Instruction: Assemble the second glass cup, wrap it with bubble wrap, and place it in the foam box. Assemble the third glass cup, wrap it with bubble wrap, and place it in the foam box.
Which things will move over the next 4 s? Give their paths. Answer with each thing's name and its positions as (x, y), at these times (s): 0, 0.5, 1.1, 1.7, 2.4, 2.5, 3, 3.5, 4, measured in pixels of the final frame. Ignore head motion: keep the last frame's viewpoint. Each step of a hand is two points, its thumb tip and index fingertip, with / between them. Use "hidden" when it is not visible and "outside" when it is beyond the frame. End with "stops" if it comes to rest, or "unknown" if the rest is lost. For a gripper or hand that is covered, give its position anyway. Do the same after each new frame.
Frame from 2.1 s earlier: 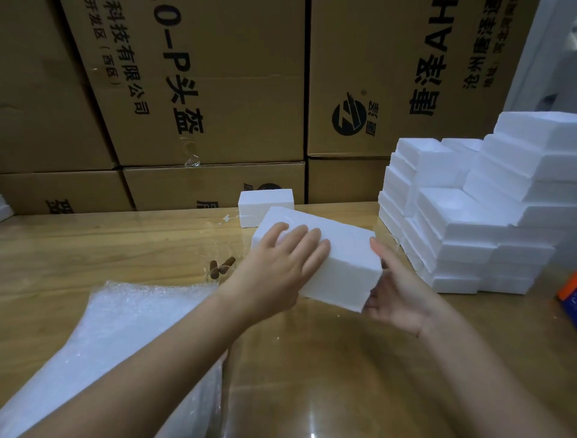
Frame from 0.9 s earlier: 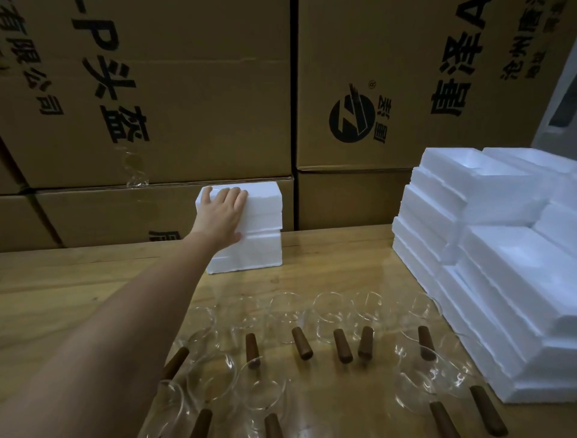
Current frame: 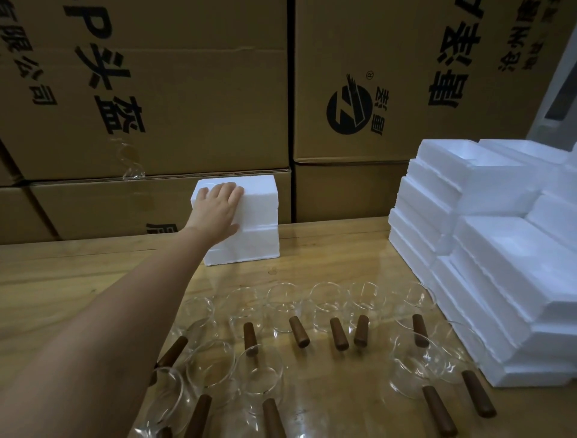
glass cup with wooden handle: (263, 383) (263, 383) (263, 383) (263, 383) (263, 383) (263, 383) (295, 408) outside outside

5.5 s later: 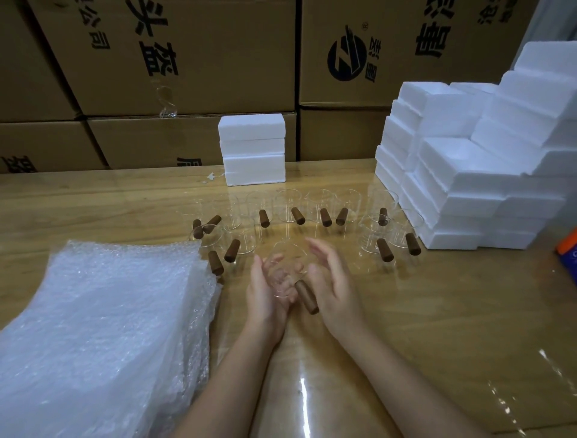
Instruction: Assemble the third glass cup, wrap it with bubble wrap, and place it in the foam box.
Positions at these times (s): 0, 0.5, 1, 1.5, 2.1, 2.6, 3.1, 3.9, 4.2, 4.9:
glass cup with wooden handle: (290, 271) (279, 276) (290, 273) (280, 279) (288, 272) (282, 280) (296, 274) (323, 269) (317, 263) (313, 266)
left hand: (260, 254)/(285, 257) (254, 259)/(282, 258) (269, 255)/(293, 255) (254, 257)/(277, 256) (269, 257)/(290, 256) (251, 258)/(272, 255) (275, 260)/(295, 260) (324, 272)/(306, 246) (314, 270)/(300, 244) (330, 277)/(297, 239)
right hand: (307, 265)/(303, 245) (281, 288)/(274, 258) (285, 277)/(290, 236) (282, 290)/(285, 253) (286, 277)/(287, 240) (289, 284)/(289, 252) (290, 276)/(290, 238) (330, 245)/(329, 235) (323, 244)/(324, 227) (318, 246)/(320, 233)

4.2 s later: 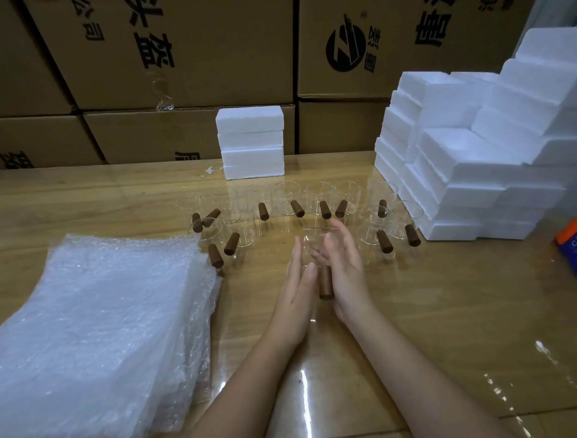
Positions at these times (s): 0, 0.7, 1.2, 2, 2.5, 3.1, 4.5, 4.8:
glass cup with wooden handle: (316, 255) (313, 257) (313, 253) (308, 269) (297, 275) (303, 268) (310, 284) (313, 286)
left hand: (313, 262)/(299, 236) (329, 267)/(296, 231) (316, 265)/(293, 231) (294, 248)/(307, 245) (291, 247)/(316, 263) (297, 257)/(304, 262) (297, 251)/(336, 305) (293, 251)/(330, 285)
right hand: (323, 235)/(323, 218) (318, 238)/(319, 225) (317, 236)/(319, 218) (311, 258)/(308, 243) (287, 278)/(292, 251) (316, 249)/(297, 250) (321, 246)/(317, 242) (328, 247)/(329, 255)

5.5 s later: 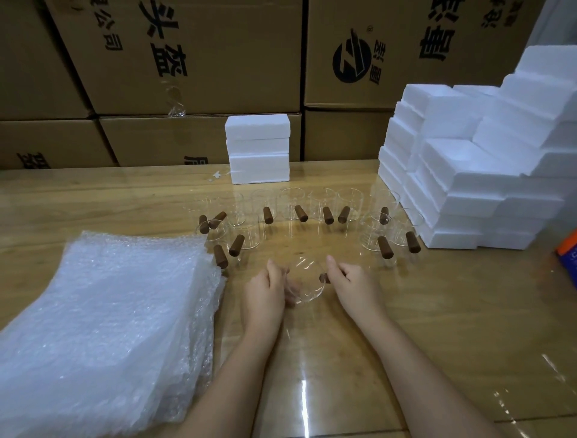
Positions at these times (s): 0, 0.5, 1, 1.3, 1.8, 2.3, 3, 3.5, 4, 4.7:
bubble wrap pouch: (103, 321) (103, 321) (94, 320) (80, 306) (255, 292) (346, 249) (322, 206) (300, 166) (330, 187) (290, 203)
left hand: (269, 260)/(297, 277) (212, 242)/(201, 233) (182, 251)/(174, 255) (166, 218)/(178, 220) (291, 261)/(309, 265) (270, 172)/(270, 154) (300, 200)/(276, 133) (277, 191)/(277, 185) (317, 238)/(320, 207) (289, 191)/(285, 203)
right hand: (327, 257)/(334, 290) (339, 252)/(354, 287) (342, 254)/(349, 281) (349, 248)/(350, 264) (301, 274)/(289, 214) (360, 207)/(348, 213) (343, 176)/(325, 178) (386, 132)/(388, 110) (339, 169)/(318, 185) (285, 198)/(308, 210)

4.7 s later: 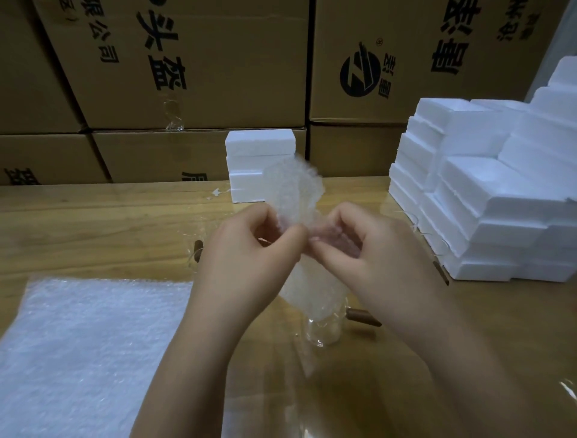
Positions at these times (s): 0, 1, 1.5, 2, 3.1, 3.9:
glass cup with wooden handle: (325, 321) (325, 321) (325, 321) (325, 321) (360, 271) (311, 221)
bubble wrap pouch: (305, 244) (303, 261) (312, 273) (321, 287) (308, 292) (292, 212)
left hand: (304, 227)/(296, 238) (273, 200)/(276, 205) unknown
right hand: (297, 235)/(327, 250) (327, 213)/(315, 204) unknown

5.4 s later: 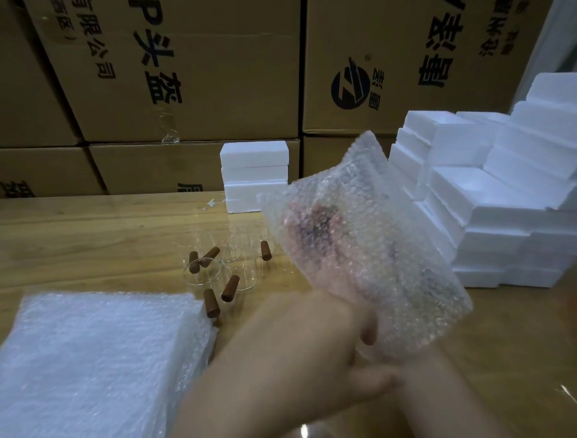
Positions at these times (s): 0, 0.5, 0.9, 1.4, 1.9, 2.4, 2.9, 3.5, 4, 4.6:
glass cup with wooden handle: hidden (300, 243) (278, 238) (293, 266) (317, 269) (333, 260) (306, 252) (293, 247) (308, 245) (321, 242)
bubble wrap pouch: hidden (345, 258) (328, 253) (367, 311) (340, 310) (340, 287) (306, 250) (292, 242) (308, 242) (320, 238)

